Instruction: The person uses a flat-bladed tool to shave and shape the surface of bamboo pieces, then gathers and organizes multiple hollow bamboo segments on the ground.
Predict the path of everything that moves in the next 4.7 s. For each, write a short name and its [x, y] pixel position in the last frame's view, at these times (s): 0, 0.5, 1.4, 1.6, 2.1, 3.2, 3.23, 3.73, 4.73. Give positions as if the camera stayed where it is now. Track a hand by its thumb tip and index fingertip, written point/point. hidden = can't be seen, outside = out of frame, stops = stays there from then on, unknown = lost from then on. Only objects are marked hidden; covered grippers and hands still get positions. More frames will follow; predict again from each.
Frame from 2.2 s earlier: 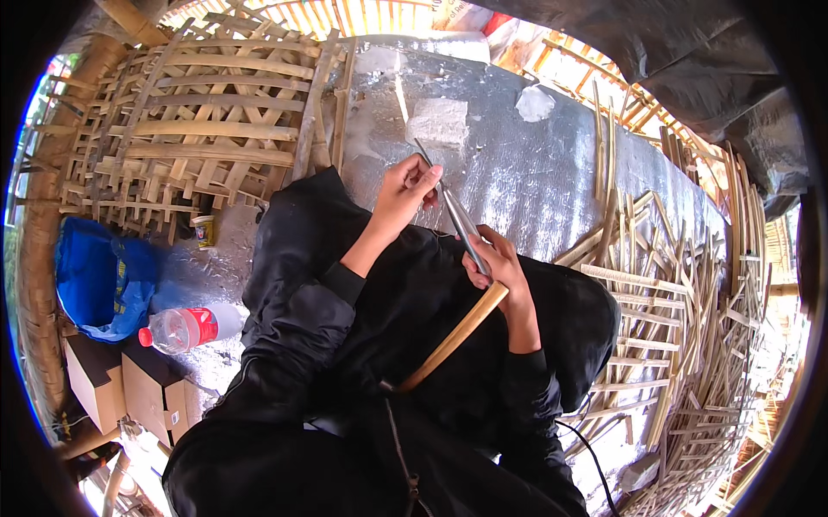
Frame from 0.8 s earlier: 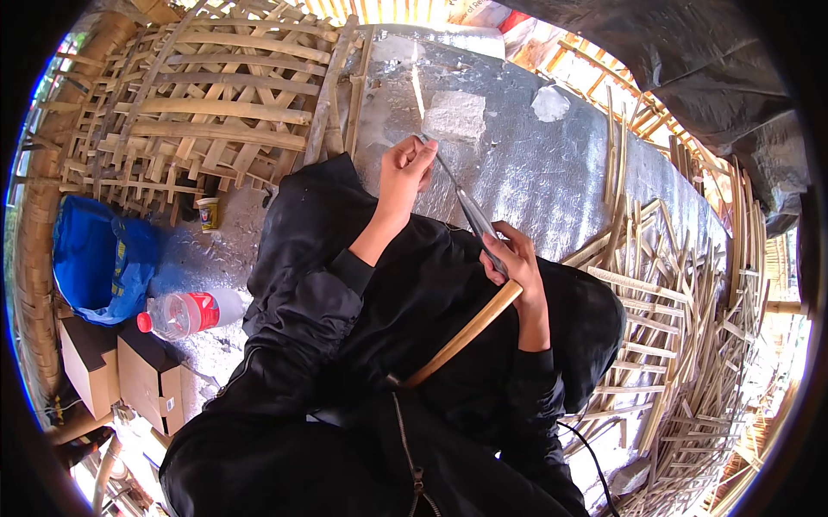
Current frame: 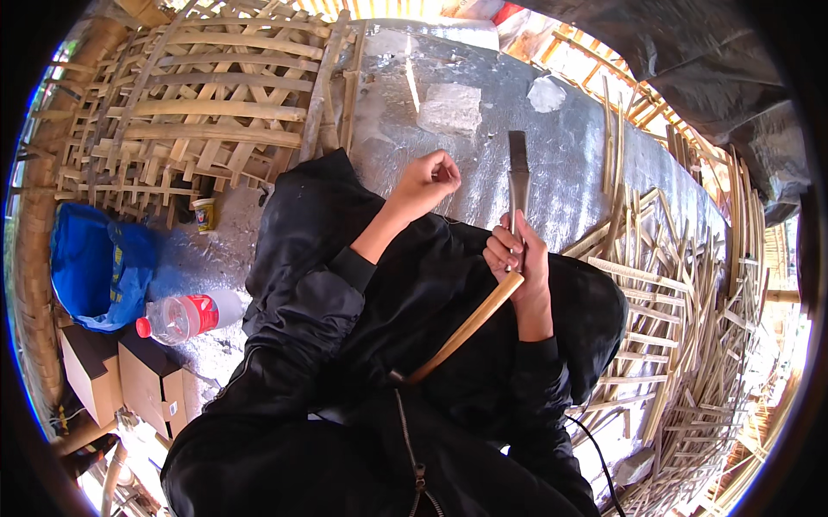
flat-bladed metal chisel: [519, 187] [559, 186] [540, 184] [520, 176] [527, 173] [530, 187] [530, 189] [536, 193] [559, 190]
left hand: [460, 179]/[454, 180] [460, 200]/[457, 197] [451, 204]/[446, 207] [447, 202]/[443, 206] [446, 204]/[442, 206] [436, 223]/[451, 216] [435, 225]/[450, 218] [433, 249]/[437, 241] [448, 253]/[446, 243]
right hand: [522, 212]/[509, 225] [523, 222]/[526, 221] [496, 236]/[510, 238] [484, 233]/[498, 236] [489, 231]/[501, 234] [488, 238]/[502, 241] [488, 238]/[502, 240] [493, 238]/[507, 239] [517, 231]/[526, 232]

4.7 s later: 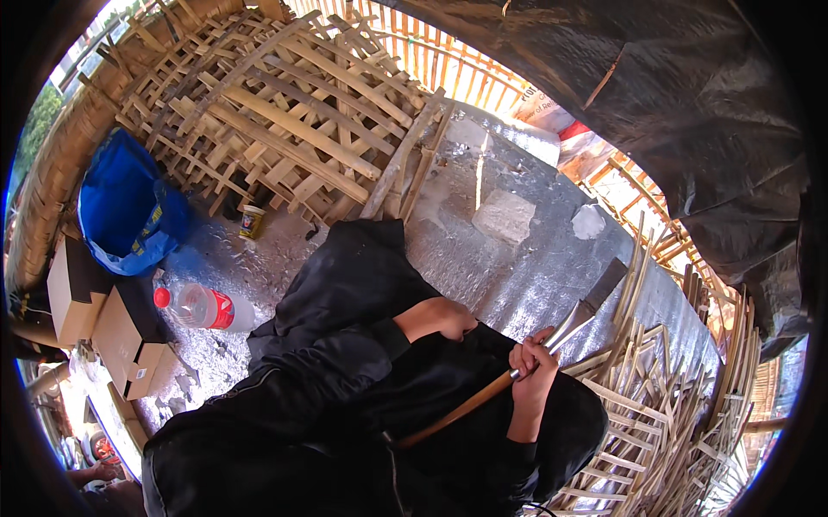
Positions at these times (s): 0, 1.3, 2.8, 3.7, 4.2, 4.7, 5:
flat-bladed metal chisel: [578, 315] [550, 337] [543, 329] [626, 330] [644, 413] [625, 431] [616, 441]
wooden-handled hammer: [459, 411] [461, 404] [440, 358] stops
left hand: [461, 343]/[462, 334] [497, 386]/[513, 359] [486, 293]/[483, 307] [496, 324]/[490, 331] [501, 332]/[498, 334] stops
right hand: [532, 342]/[539, 344] [527, 337]/[530, 353] [518, 329]/[523, 346] [602, 330]/[601, 338] [624, 425]/[629, 429] [610, 448]/[615, 448] [599, 453]/[608, 458]

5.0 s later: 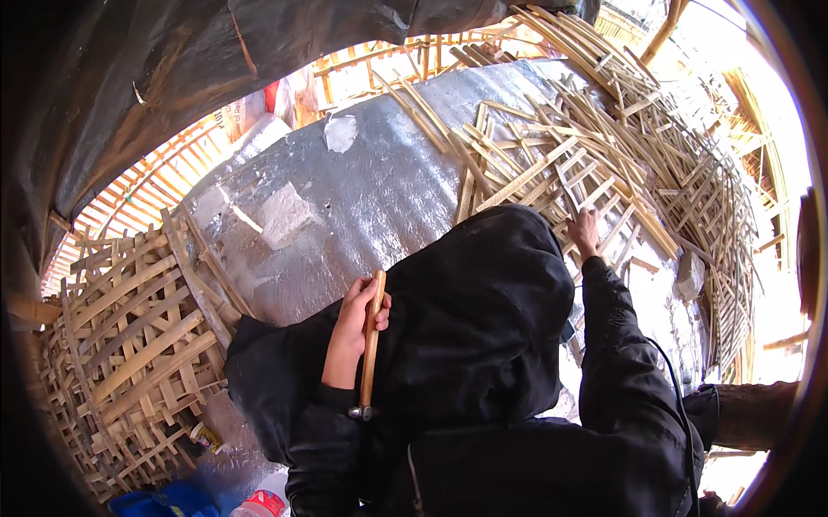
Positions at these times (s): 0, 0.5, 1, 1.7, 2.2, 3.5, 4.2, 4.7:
flat-bladed metal chisel: [569, 194] [559, 191] [560, 193] [611, 175] [653, 170] [585, 226] [617, 307] [586, 279]
wooden-handled hammer: [370, 349] [367, 345] [364, 344] [366, 343] [365, 341] [553, 353] [480, 288] [405, 197]
bamboo slat lattice panel: [576, 194] [576, 194] [592, 205] [581, 190] [618, 180] [679, 163] stops
left hand: [377, 280]/[379, 283] [359, 284]/[363, 288] [347, 288]/[355, 293] [349, 289]/[355, 293] [350, 290]/[354, 292] [535, 384]/[539, 370] [398, 169]/[388, 160] [410, 189]/[404, 173]
right hand: [571, 215]/[582, 208] [559, 220]/[570, 213] [563, 218]/[566, 215] [593, 199]/[593, 200] [630, 193]/[633, 197] [576, 261]/[580, 261] [605, 328]/[614, 326] [588, 300]/[595, 290]

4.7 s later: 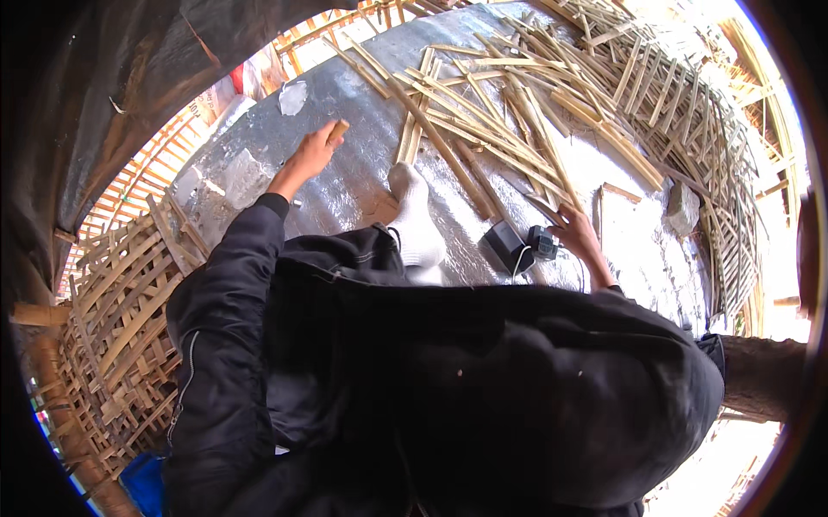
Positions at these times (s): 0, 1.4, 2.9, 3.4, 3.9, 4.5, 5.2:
flat-bladed metal chisel: [543, 207] hidden hidden [528, 231] stops
bundle of split bamboo strips: [481, 129] [467, 119] [518, 121] [632, 187] [668, 178] [659, 50] hidden
pale split bamboo piece: hidden hidden hidden hidden [580, 182] [580, 182] [559, 153]
left hand: [347, 136]/[342, 124] [456, 149]/[451, 151] [497, 156]/[499, 137] [461, 171]/[462, 164] [452, 179]/[452, 177] [439, 181]/[437, 182] [462, 166]/[458, 167]
right hand: [552, 231]/[560, 220] [473, 160]/[499, 144] [531, 165]/[536, 144] [673, 255]/[676, 229] [663, 258]/[681, 236] [652, 77]/[671, 52] [552, 168]/[565, 158]

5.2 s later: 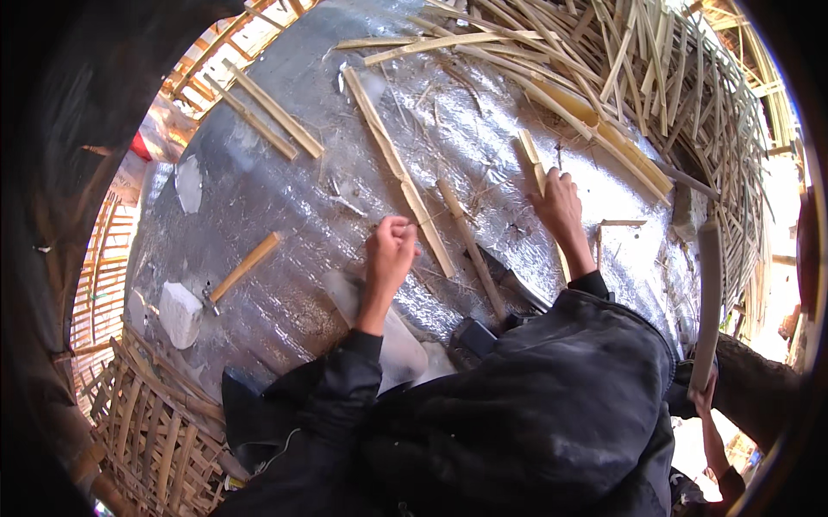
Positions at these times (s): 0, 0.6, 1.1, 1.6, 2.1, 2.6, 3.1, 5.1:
pale split bamboo piece: [546, 200] [472, 227] [452, 178] [457, 202] [513, 100] [507, 84] [481, 90] [322, 349]
long flat bamboo slat: [400, 172] [400, 172] [451, 211] [445, 200] [486, 85] [486, 80] [467, 87] [311, 291]
brown bamboo stick: [471, 248] [471, 248] [468, 228] [466, 209] hidden hidden hidden hidden
pair of short bamboo slats: [264, 112] [264, 112] [264, 112] [264, 112] [264, 112] [274, 100] [255, 124] [185, 383]
left hand: [412, 228]/[407, 226] [427, 219]/[418, 220] [471, 264]/[462, 263] [441, 255]/[429, 248] [266, 126]/[237, 144] [296, 120]/[260, 127] [265, 138]/[252, 138] [399, 341]/[389, 320]
right hand: [533, 194]/[550, 175] [463, 224]/[468, 204] [441, 184]/[462, 156] [457, 215]/[468, 197] [473, 91]/[481, 80] [489, 110]/[493, 62] [482, 99]/[478, 91] [361, 322]/[356, 270]

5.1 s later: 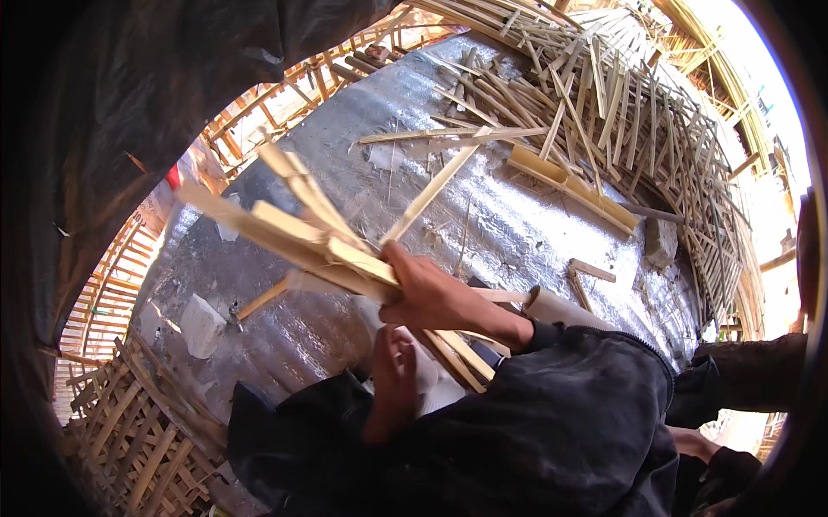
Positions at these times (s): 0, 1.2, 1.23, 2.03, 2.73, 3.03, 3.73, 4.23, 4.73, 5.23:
pair of flat bamboo strips: [440, 136] [440, 136] [440, 136] [406, 169] hidden hidden hidden hidden hidden hidden
pair of thin bamboo strips: hidden hidden hidden [454, 107] [454, 107] [454, 107] [454, 107] [460, 125] [337, 192] [483, 58]
left hand: [413, 343]/[404, 330] [363, 369]/[358, 372] [363, 370]/[358, 372] [363, 369]/[358, 365] stops
right hand: [387, 311]/[387, 268] [483, 162]/[447, 125] [480, 162]/[445, 125] [439, 173]/[445, 162] [472, 153]/[453, 148] [447, 176]/[443, 175] [499, 142]/[495, 116] [489, 141]/[484, 131] [343, 180]/[343, 174] [542, 90]/[542, 73]

